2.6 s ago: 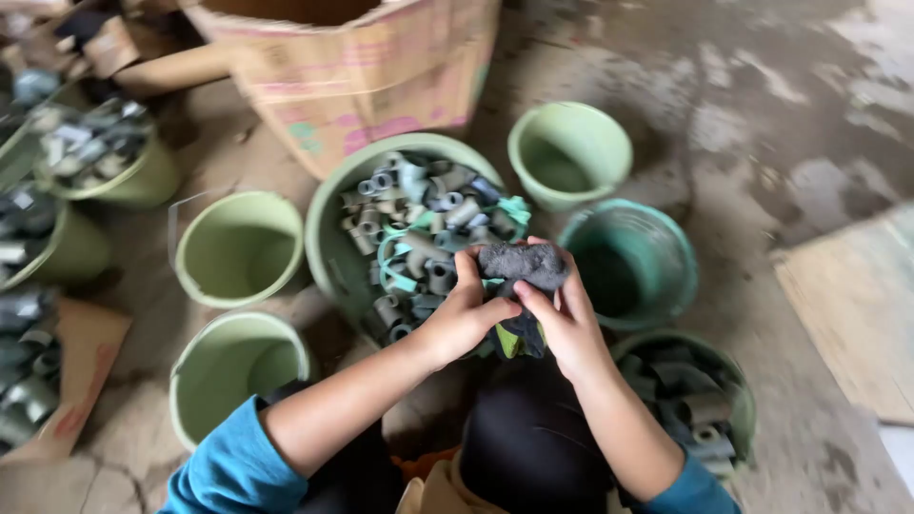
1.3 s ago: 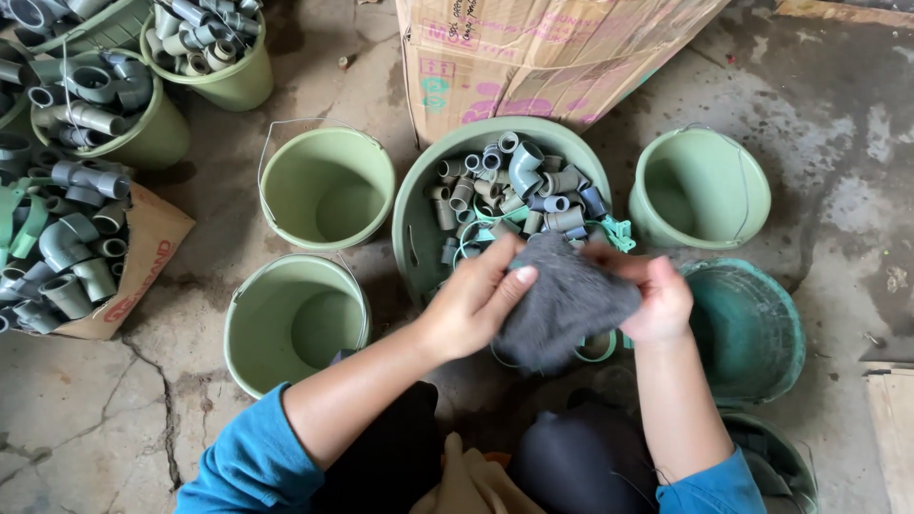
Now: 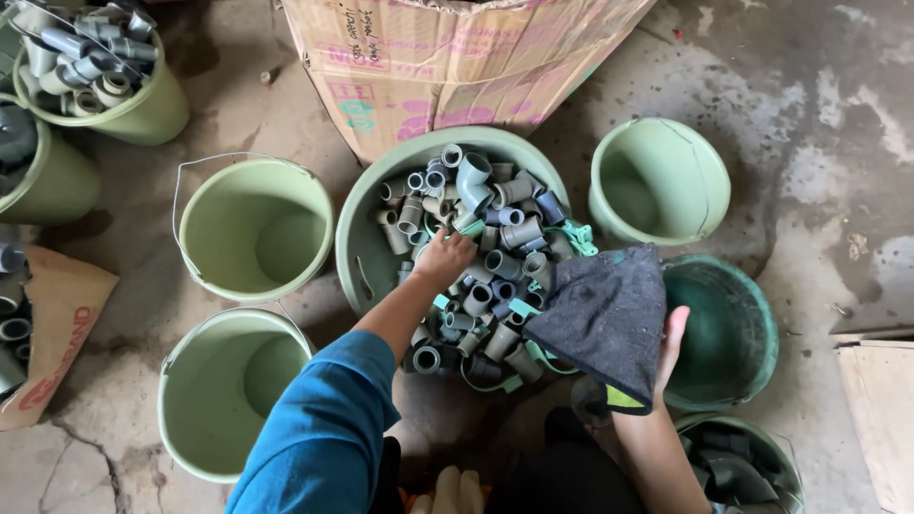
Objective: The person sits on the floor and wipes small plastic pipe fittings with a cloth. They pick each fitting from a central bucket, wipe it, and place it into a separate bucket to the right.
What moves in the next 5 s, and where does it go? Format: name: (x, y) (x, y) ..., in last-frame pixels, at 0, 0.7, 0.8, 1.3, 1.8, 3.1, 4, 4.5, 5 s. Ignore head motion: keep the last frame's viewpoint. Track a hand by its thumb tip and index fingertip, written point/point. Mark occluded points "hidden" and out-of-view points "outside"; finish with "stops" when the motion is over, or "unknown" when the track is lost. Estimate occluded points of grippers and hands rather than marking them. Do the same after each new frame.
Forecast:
dark gray and lime green cloth: (603, 323) (580, 339) (556, 320) (468, 382) (484, 469) outside (555, 443) (481, 381) (498, 375)
gray plastic tee pipe fitting: (468, 267) (442, 276) (445, 311) (466, 333) (473, 406) (442, 396) (412, 337) (450, 344) (473, 340)
left hand: (467, 255)/(471, 254) (430, 291)/(410, 221) (436, 318)/(405, 231) (427, 344)/(439, 318) (454, 399)/(457, 360) (422, 330)/(447, 364) (367, 328)/(398, 368) (423, 335)/(447, 356) (479, 399)/(446, 370)
right hand: (685, 311)/(628, 276) (605, 294)/(588, 279) (575, 281)/(561, 271) (515, 324)/(482, 312) (530, 349)/(444, 335) (457, 494)/(430, 454) (658, 438)/(600, 353) (451, 397)/(475, 341) (462, 374)/(488, 330)

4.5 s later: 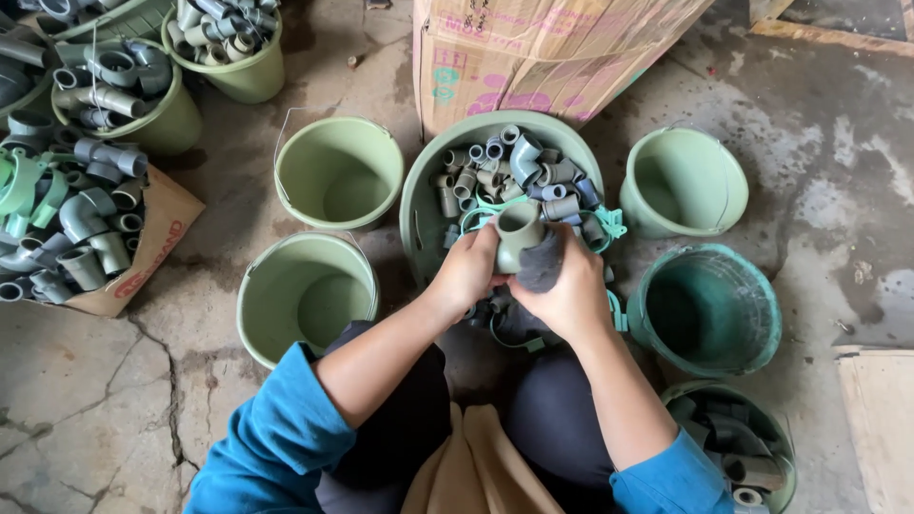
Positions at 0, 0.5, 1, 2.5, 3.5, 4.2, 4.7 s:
dark gray and lime green cloth: (540, 266) (551, 270) (554, 283) (590, 279) (591, 286) (544, 325) (548, 298)
gray plastic tee pipe fitting: (517, 237) (538, 231) (506, 221) (567, 242) (524, 238) (547, 269) (539, 247)
left hand: (499, 224)/(510, 253) (544, 262)/(517, 247) (475, 190)/(491, 205) (560, 275)/(548, 239) (505, 233)/(499, 170) (554, 284)/(574, 240) (545, 256)/(524, 242)
right hand: (513, 278)/(540, 232) (523, 261)/(545, 237) (588, 225)/(569, 217) (583, 253)/(596, 239) (655, 222)/(618, 210) (506, 337)/(525, 281) (497, 320)/(517, 275)

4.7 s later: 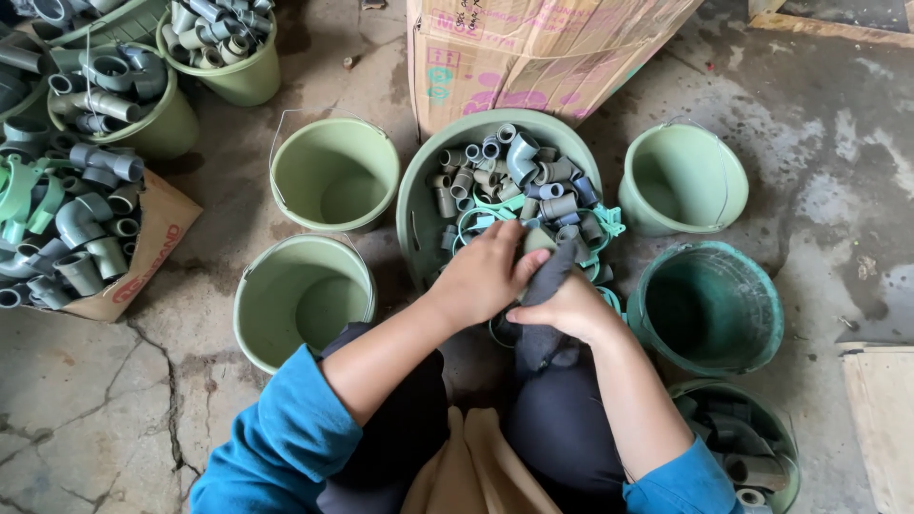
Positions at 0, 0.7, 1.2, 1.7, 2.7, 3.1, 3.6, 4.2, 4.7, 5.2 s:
dark gray and lime green cloth: (548, 297) (533, 270) (543, 301) (571, 288) (562, 345) (600, 286) (578, 281) (590, 297) (574, 371) (564, 299)
gray plastic tee pipe fitting: (538, 246) (506, 270) (476, 229) (524, 238) (493, 287) (513, 266) (525, 260) (514, 318) (484, 355) (499, 257)
left hand: (545, 255)/(523, 241) (505, 216)/(521, 246) (470, 177)/(502, 204) (524, 253)/(525, 187) (512, 240)/(520, 275) (518, 287)/(518, 245) (546, 279)/(524, 240) (531, 284)/(524, 302) (532, 348)/(534, 357) (473, 234)/(484, 218)
right hand: (497, 319)/(517, 273) (518, 241)/(527, 219) (553, 270)/(557, 265) (524, 279)/(566, 244) (503, 325)/(535, 291) (671, 251)/(648, 258) (554, 276)/(570, 224) (552, 317)/(554, 272) (512, 386)/(544, 344) (632, 245)/(581, 233)

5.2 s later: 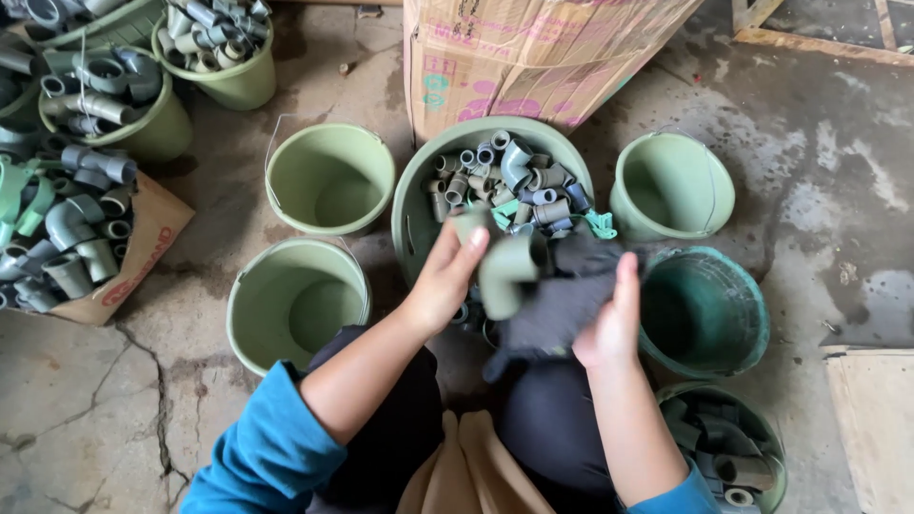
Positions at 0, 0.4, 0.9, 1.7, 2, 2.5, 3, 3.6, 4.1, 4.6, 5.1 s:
dark gray and lime green cloth: (561, 303) (523, 310) (549, 330) (603, 285) (608, 304) (589, 312) (564, 345) (513, 313) (537, 311) (621, 290) (641, 307)
gray plastic tee pipe fitting: (498, 261) (512, 238) (557, 295) (543, 288) (541, 321) (533, 260) (533, 281) (523, 257) (545, 255) (691, 299) (650, 312)
left hand: (474, 238)/(484, 222) (520, 255)/(494, 224) (570, 319)/(557, 272) (554, 329)/(535, 242) (548, 342)/(552, 331) (525, 266)/(537, 244) (523, 278)/(546, 269) (516, 241)/(534, 241) (539, 251)/(551, 247) (627, 295)/(645, 267) (658, 292)/(659, 277)
right hand: (628, 251)/(578, 239) (603, 241)/(520, 248) (579, 266)/(559, 268) (573, 258)/(589, 263) (594, 289)/(590, 299) (676, 290)/(612, 244) (606, 249)/(585, 249) (515, 257)/(543, 243) (562, 268)/(569, 246) (712, 306)/(718, 297) (655, 313)/(671, 313)

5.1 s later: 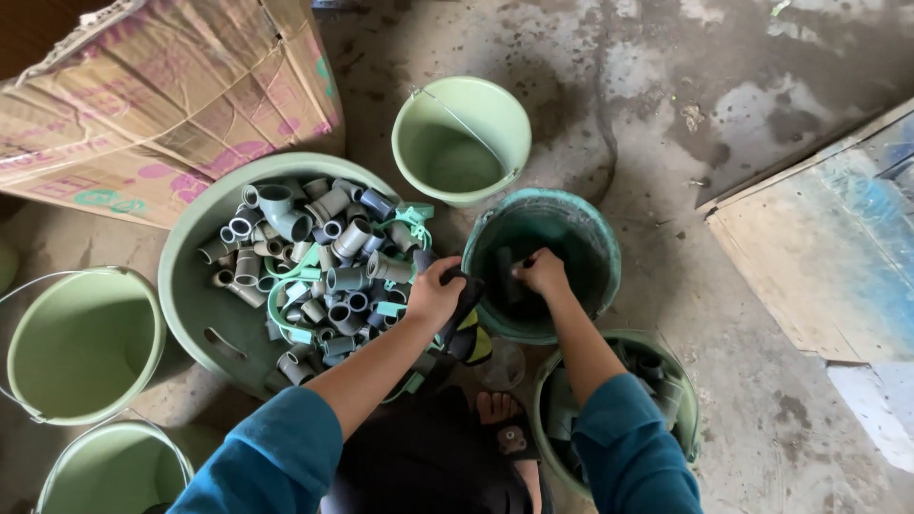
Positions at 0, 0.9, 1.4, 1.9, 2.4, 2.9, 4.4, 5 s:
dark gray and lime green cloth: (460, 307) (446, 323) (296, 357) (138, 470) (231, 371) (364, 351) (348, 334) (112, 484)
gray plastic tee pipe fitting: (511, 273) (505, 294) (480, 316) (480, 316) (480, 316) hidden hidden hidden
gray plastic elbow pipe fitting: hidden hidden hidden hidden hidden hidden (201, 362) (93, 485)
left hand: (465, 285)/(466, 261) (457, 316)/(461, 277) (275, 407)/(226, 305) (93, 481)/(107, 446) (100, 433)/(60, 370) (258, 384)/(249, 349) (199, 373)/(193, 326) (69, 456)/(123, 417)
right hand: (514, 272)/(534, 260) (491, 272)/(497, 256) (303, 359)/(306, 317) (171, 435)/(176, 402) (265, 304)/(274, 311) (377, 319)/(374, 286) (348, 291)/(326, 289) outside/(82, 460)

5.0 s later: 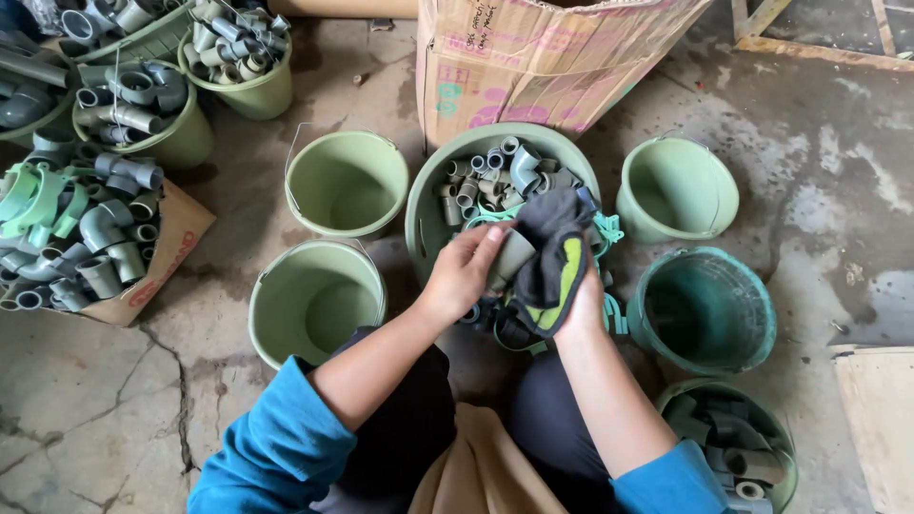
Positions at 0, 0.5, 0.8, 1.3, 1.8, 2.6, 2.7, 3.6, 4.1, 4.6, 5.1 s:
dark gray and lime green cloth: (551, 257) (516, 256) (530, 270) (596, 324) (574, 188) (580, 242) (568, 194) (655, 166) (666, 169) (641, 167) (641, 168)
gray plastic elbow pipe fitting: (508, 256) (494, 240) (516, 262) (556, 289) hidden hidden hidden (621, 158) (588, 173) (589, 167) (585, 175)
left hand: (505, 231)/(519, 229) (506, 246)/(495, 223) (534, 288)/(539, 249) (554, 311)/(568, 273) (565, 167)/(540, 169) (570, 213)/(565, 203) (558, 174)/(548, 175) (614, 192)/(592, 174) (581, 151)/(552, 154) (622, 173)/(618, 137) (620, 186)/(588, 166)
right hand: (531, 268)/(526, 236) (491, 280)/(531, 221) (502, 284)/(510, 268) (555, 345)/(546, 317) (552, 213)/(585, 197) (555, 266)/(569, 245) (552, 232)/(582, 194) (649, 160)/(633, 145) (721, 131)/(670, 134) (632, 126)/(623, 132) (622, 139)/(614, 146)

